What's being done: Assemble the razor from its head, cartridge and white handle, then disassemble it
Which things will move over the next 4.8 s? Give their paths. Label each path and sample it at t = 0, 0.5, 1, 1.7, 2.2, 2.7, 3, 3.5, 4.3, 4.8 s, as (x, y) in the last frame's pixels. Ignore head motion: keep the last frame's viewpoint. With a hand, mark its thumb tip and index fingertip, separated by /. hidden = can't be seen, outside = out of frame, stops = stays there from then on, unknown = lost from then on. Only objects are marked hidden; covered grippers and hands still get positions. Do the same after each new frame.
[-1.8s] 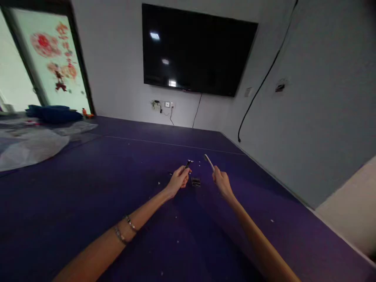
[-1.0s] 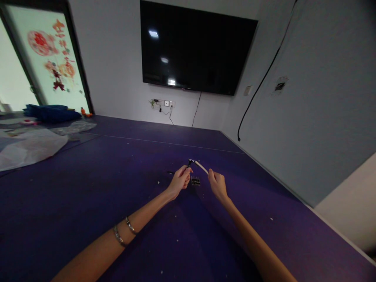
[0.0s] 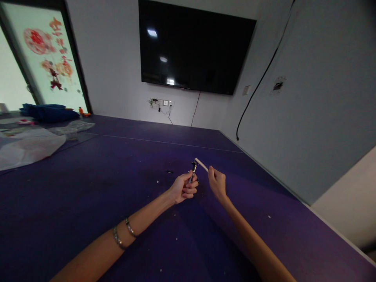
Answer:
black and grey razor handle: (193, 172) (192, 172) (188, 166) (185, 168) (185, 169) (186, 170) (186, 170) (188, 171) stops
long white handle: (207, 171) (207, 173) (210, 165) (210, 166) (206, 170) (205, 170) (207, 179) (208, 175) (210, 175) (211, 186)
left hand: (193, 170)/(193, 181) (192, 170)/(192, 180) (190, 167)/(190, 171) (188, 170)/(189, 168) (187, 170)/(190, 169) (188, 170)/(191, 169) (187, 172)/(193, 166) (188, 174)/(196, 168) (192, 173)/(196, 170) (191, 173)/(195, 172)
right hand: (211, 169)/(210, 179) (211, 171)/(210, 181) (211, 164)/(210, 174) (213, 168)/(210, 173) (206, 171)/(203, 174) (205, 172)/(202, 175) (208, 180)/(213, 189) (208, 178)/(213, 188) (212, 178)/(216, 188) (214, 186)/(221, 195)

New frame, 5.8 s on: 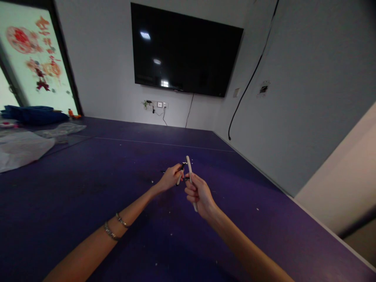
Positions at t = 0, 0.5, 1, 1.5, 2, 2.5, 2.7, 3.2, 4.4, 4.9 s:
black and grey razor handle: (180, 175) (180, 175) (181, 176) (180, 175) (177, 172) (176, 168) (177, 172) (179, 175) (175, 185) (176, 186)
long white handle: (192, 183) (191, 183) (190, 184) (188, 183) (184, 187) (186, 188) (189, 176) (189, 176) (189, 169) (191, 169)
left hand: (182, 172)/(183, 174) (182, 172)/(184, 174) (182, 173)/(183, 175) (181, 172)/(182, 174) (180, 168)/(180, 170) (179, 164)/(179, 166) (181, 167)/(180, 169) (182, 171)/(181, 173) (180, 181)/(179, 180) (180, 182)/(179, 181)

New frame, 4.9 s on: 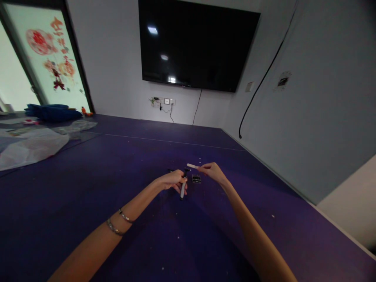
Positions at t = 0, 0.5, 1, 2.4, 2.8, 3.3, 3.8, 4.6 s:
black and grey razor handle: (183, 186) (184, 183) (186, 185) (188, 185) (189, 182) (187, 179) (187, 180) (186, 174)
long white handle: (199, 168) (200, 169) (202, 168) (205, 164) (206, 165) (201, 179) (191, 192) (191, 193)
left hand: (188, 182)/(187, 181) (188, 180)/(187, 179) (190, 181)/(189, 180) (193, 181)/(191, 182) (193, 178)/(192, 178) (191, 176)/(191, 175) (193, 176)/(191, 177) (190, 171)/(190, 171)
right hand: (197, 168)/(199, 173) (198, 169)/(199, 174) (201, 168)/(201, 172) (204, 164)/(204, 167) (204, 166)/(203, 170) (200, 171)/(200, 177) (191, 185)/(192, 185) (198, 178)/(195, 177)

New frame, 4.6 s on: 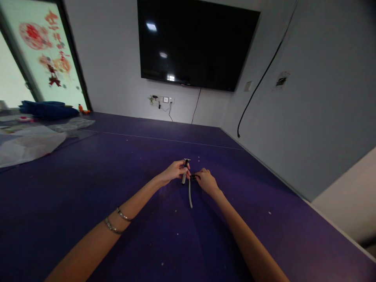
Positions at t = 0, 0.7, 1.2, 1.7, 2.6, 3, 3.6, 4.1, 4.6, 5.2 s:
black and grey razor handle: (185, 172) (185, 174) (183, 172) (188, 175) (189, 175) (189, 175) (189, 175) (183, 165) (184, 167) (181, 181)
dark razor cartridge: (196, 176) (198, 169) (197, 166) (192, 162) (191, 163) (191, 163) (192, 163) (184, 152) (182, 156) (180, 172)
left hand: (190, 169)/(189, 168) (190, 171)/(189, 170) (188, 171)/(189, 169) (195, 181)/(190, 177) (194, 180)/(190, 176) (195, 179)/(191, 181) (195, 177)/(192, 180) (187, 162)/(185, 162) (183, 162)/(184, 161) (169, 160)/(171, 158)
right hand: (197, 176)/(194, 175) (202, 171)/(196, 170) (201, 170)/(197, 165) (197, 164)/(194, 163) (195, 163)/(193, 164) (196, 164)/(194, 165) (197, 163)/(194, 164) (198, 159)/(196, 161) (183, 171)/(185, 179) (181, 183)/(186, 184)

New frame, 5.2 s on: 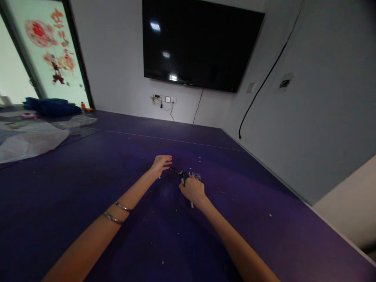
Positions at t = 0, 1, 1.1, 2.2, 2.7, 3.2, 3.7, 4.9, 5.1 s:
dark razor cartridge: (173, 168) (173, 168) (173, 169) (198, 164) (200, 167) (198, 173) stops
left hand: (171, 159)/(173, 157) (168, 170)/(172, 167) (167, 169)/(170, 168) (192, 165)/(193, 165) (195, 168)/(198, 165) (194, 180)/(196, 170) (194, 180)/(197, 171) (194, 176)/(197, 165) (192, 170)/(194, 161)
right hand: (182, 183)/(186, 184) (208, 169)/(207, 173) (208, 169)/(207, 173) (201, 164)/(200, 164) (203, 169)/(201, 169) (201, 174)/(199, 174) (200, 176)/(197, 175) (208, 173)/(204, 171) (209, 175)/(206, 172)

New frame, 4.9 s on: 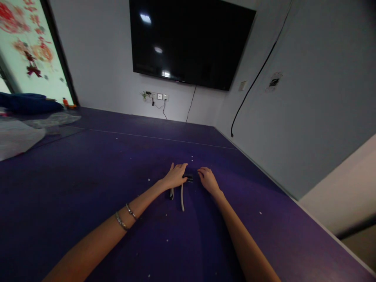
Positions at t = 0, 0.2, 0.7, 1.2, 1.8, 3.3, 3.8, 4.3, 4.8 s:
black and grey razor handle: (172, 191) (172, 191) (172, 191) (172, 191) (168, 188) (232, 193) stops
long white handle: (182, 193) (182, 193) (182, 193) (182, 193) (182, 193) (184, 193) (189, 190) (208, 189) (248, 193)
dark razor cartridge: (172, 174) (172, 174) (172, 174) (172, 174) (172, 174) (226, 181) (230, 182) stops
left hand: (186, 177)/(189, 165) (183, 170)/(186, 160) (160, 166)/(162, 163) (154, 170)/(157, 167) (155, 171)/(157, 167) (183, 190)/(179, 191) (187, 189)/(183, 190) (196, 188)/(191, 189) (184, 177)/(181, 178)
right hand: (200, 173)/(196, 171) (201, 174)/(198, 171) (201, 175)/(198, 171) (202, 174)/(199, 171) (170, 186)/(175, 184) (227, 185)/(229, 190) (194, 182)/(193, 181) (205, 179)/(205, 176) (241, 185)/(240, 187)

